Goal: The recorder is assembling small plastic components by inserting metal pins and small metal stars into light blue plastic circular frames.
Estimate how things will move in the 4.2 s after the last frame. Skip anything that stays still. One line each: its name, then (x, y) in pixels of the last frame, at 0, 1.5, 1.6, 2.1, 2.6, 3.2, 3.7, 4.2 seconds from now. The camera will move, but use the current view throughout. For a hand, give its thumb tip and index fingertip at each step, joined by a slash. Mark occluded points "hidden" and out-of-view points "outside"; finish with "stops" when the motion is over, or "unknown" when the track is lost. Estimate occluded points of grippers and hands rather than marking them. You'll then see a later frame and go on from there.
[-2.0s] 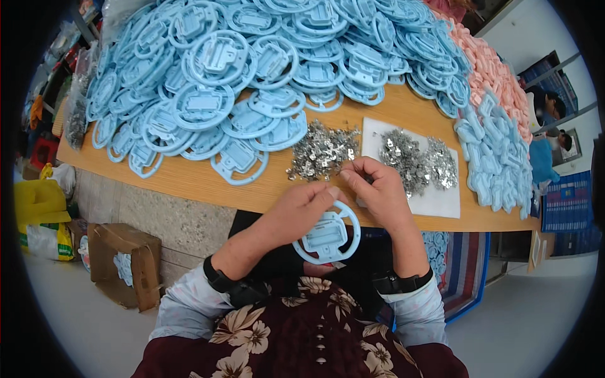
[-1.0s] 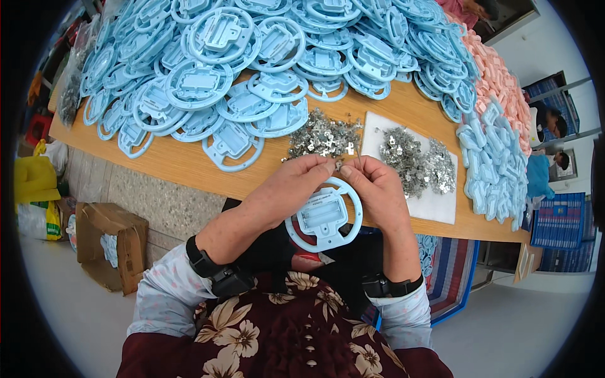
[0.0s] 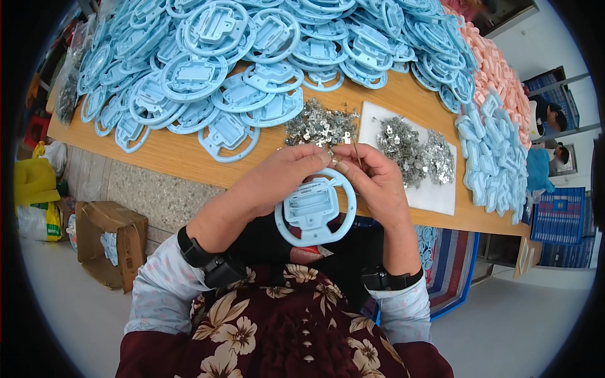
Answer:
light blue plastic circular frame: (315, 208) (344, 203) stops
small thin screwdriver: (359, 159) (391, 198) (384, 199) (372, 200) (378, 191) (370, 208) hidden hidden
small metal clip: (333, 156) (372, 193) (367, 194) hidden hidden hidden hidden hidden
left hand: (328, 159)/(331, 167) (345, 165)/(347, 169) (343, 165)/(345, 168) (353, 184)/(346, 172) stops
right hand: (342, 164)/(337, 155) (374, 197)/(376, 195) (371, 197)/(373, 195) (366, 203)/(372, 200) (371, 201)/(374, 195) (369, 219)/(369, 193) (372, 216)/(366, 191) (378, 215)/(374, 197)

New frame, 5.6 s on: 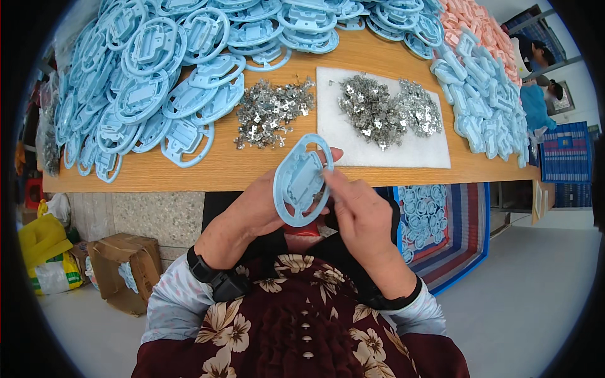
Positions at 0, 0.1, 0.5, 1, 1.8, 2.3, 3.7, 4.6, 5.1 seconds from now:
light blue plastic circular frame: (303, 180) (306, 181) (303, 180) (352, 214) hidden hidden hidden hidden hidden
light blue plastic circular frame: hidden hidden hidden hidden hidden hidden (329, 187) (336, 201) (330, 195)
small thin screwdriver: (330, 194) (335, 189) (325, 200) (392, 188) hidden hidden (413, 149) (390, 176) (386, 172)
left hand: (312, 169)/(331, 151) (313, 169)/(331, 149) (310, 164)/(336, 151) (367, 192)/(385, 195) (300, 21)/(317, 3) outside (325, 150)/(337, 152) (355, 164)/(355, 171) (345, 163)/(346, 167)
right hand: (337, 199)/(327, 171) (339, 196)/(332, 167) (332, 202)/(322, 180) (387, 202)/(372, 198) (430, 212)/(425, 209) (436, 205)/(431, 199) (402, 152)/(405, 148) (369, 172)/(371, 160) (363, 161)/(360, 162)

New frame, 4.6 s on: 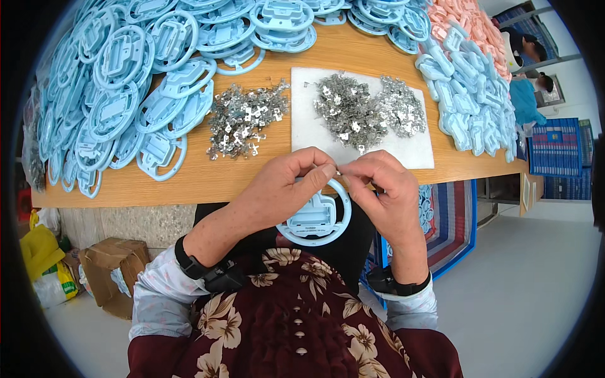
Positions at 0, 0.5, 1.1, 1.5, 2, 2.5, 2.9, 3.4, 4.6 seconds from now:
light blue plastic circular frame: (313, 211) (307, 204) (304, 174) stops
small thin screwdriver: (369, 184) (365, 179) (360, 174) (358, 164) (358, 170) (349, 168) (348, 172) hidden (342, 163)
left hand: (331, 173)/(332, 179) (321, 171)/(322, 174) (284, 143)/(298, 137) (295, 157)/(305, 141) (298, 157)/(300, 138) (300, 155)/(302, 139) (300, 155)/(301, 138) (302, 151)/(304, 140) (304, 153)/(307, 143)
right hand: (346, 180)/(349, 168) (340, 169)/(337, 168) (340, 171)/(339, 170) (337, 174)/(335, 172) (335, 167)/(337, 161) (328, 164)/(331, 157) (330, 166)/(334, 161) (340, 171)/(341, 156) (329, 162)/(334, 157)

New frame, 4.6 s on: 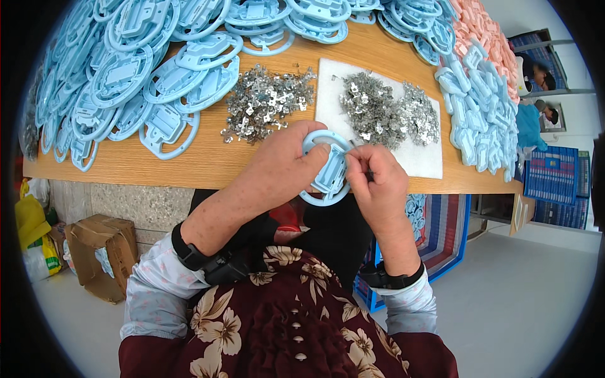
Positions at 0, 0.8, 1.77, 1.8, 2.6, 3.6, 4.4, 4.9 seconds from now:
light blue plastic circular frame: (325, 168) (333, 191) (300, 173) (299, 173) (296, 210) (271, 228) (298, 227) (301, 225)
small thin screwdriver: (362, 163) (388, 168) (335, 180) (337, 179) (365, 159) (296, 138) (418, 154) (416, 145)
left hand: (325, 148)/(326, 137) (327, 174)/(340, 145) (304, 155)/(336, 156) (303, 154)/(336, 156) (306, 189)/(329, 190) (263, 213)/(279, 190) (289, 216)/(304, 191) (315, 200)/(323, 173)
right hand: (349, 160)/(355, 156) (360, 172)/(348, 166) (336, 187)/(336, 160) (336, 187)/(340, 158) (352, 168)/(341, 162) (303, 144)/(310, 140) (411, 151)/(415, 147) (413, 146)/(416, 145)

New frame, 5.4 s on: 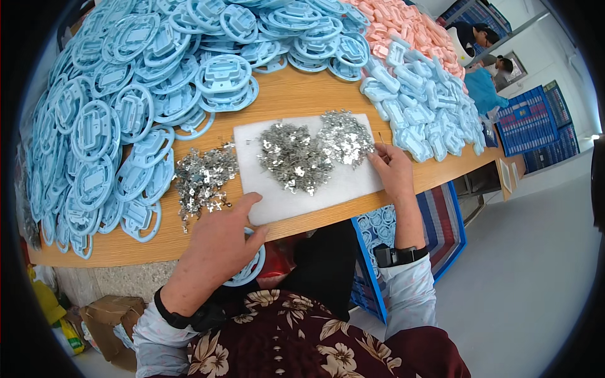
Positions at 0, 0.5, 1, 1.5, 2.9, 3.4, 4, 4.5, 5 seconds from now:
light blue plastic circular frame: (234, 255) (231, 260) (246, 269) (245, 267) (277, 271) (265, 272) (264, 240) (258, 228) (260, 226)
small thin screwdriver: (385, 150) (376, 150) (350, 97) (368, 119) (309, 239) (317, 218) (321, 223) (326, 211) (289, 207)
small metal clip: hidden hidden hidden hidden (293, 222) (292, 233) (299, 242) (299, 223) hidden
left hand: (264, 229)/(256, 199) (247, 231)/(242, 209) (264, 242)/(259, 232) (262, 239)/(255, 232) (286, 225)/(295, 229) (283, 240)/(284, 239) (252, 211)/(264, 207) (251, 208)/(266, 206) (242, 201)/(255, 201)
right hand: (372, 156)/(378, 150) (368, 154)/(371, 146) (343, 110)/(351, 108) (364, 131)/(367, 127) (303, 229)/(286, 211) (300, 235)/(303, 229) (304, 241)/(304, 244) (303, 223)/(303, 222) (275, 212)/(280, 209)

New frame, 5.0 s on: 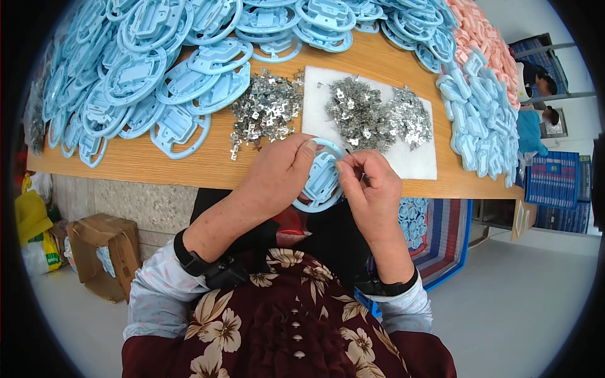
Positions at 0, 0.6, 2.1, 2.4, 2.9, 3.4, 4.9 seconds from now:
light blue plastic circular frame: (319, 176) (319, 175) (318, 174) (332, 195) (313, 195) (313, 202) (302, 213)
small thin screwdriver: (356, 165) (353, 176) hidden (378, 173) (361, 193) hidden hidden
left hand: (311, 143)/(319, 148) (311, 144)/(321, 152) (313, 143)/(326, 150) (320, 165)/(335, 159) (325, 183)/(343, 181) (319, 184)/(340, 192) (305, 192)/(313, 192)
right hand: (340, 166)/(347, 164) (354, 182)/(349, 158) (365, 181)/(366, 166) (369, 183)/(356, 177) (361, 198)/(354, 193) (344, 197)/(343, 209) (338, 197)/(335, 189)

